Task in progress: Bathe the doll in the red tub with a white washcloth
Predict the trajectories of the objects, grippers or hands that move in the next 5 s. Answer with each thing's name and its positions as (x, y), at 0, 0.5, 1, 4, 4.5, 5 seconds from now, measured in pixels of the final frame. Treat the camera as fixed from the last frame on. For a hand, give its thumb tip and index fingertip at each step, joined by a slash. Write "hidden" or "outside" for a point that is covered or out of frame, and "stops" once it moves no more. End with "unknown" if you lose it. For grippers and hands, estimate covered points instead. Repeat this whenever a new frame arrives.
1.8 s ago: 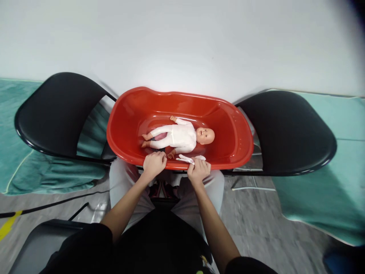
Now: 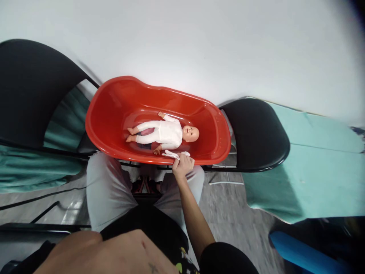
white washcloth: (175, 155) (178, 155) (181, 155) hidden hidden (194, 147)

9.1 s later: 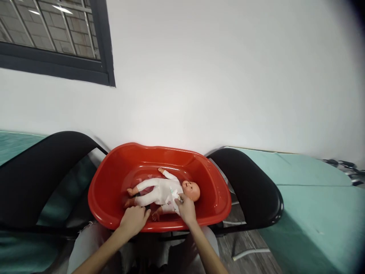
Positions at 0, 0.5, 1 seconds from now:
white washcloth: (176, 196) (168, 179) (162, 167)

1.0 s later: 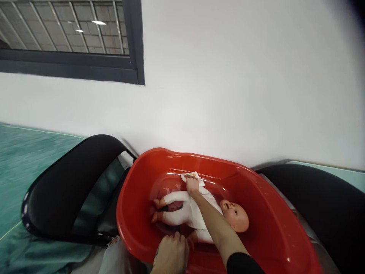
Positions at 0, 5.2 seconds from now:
baby doll with white body: (195, 212) (276, 229)
white washcloth: (192, 177) outside
left hand: (181, 244)/(183, 245) (265, 245)/(252, 226)
right hand: (189, 180)/(185, 176) (361, 270)/(327, 238)

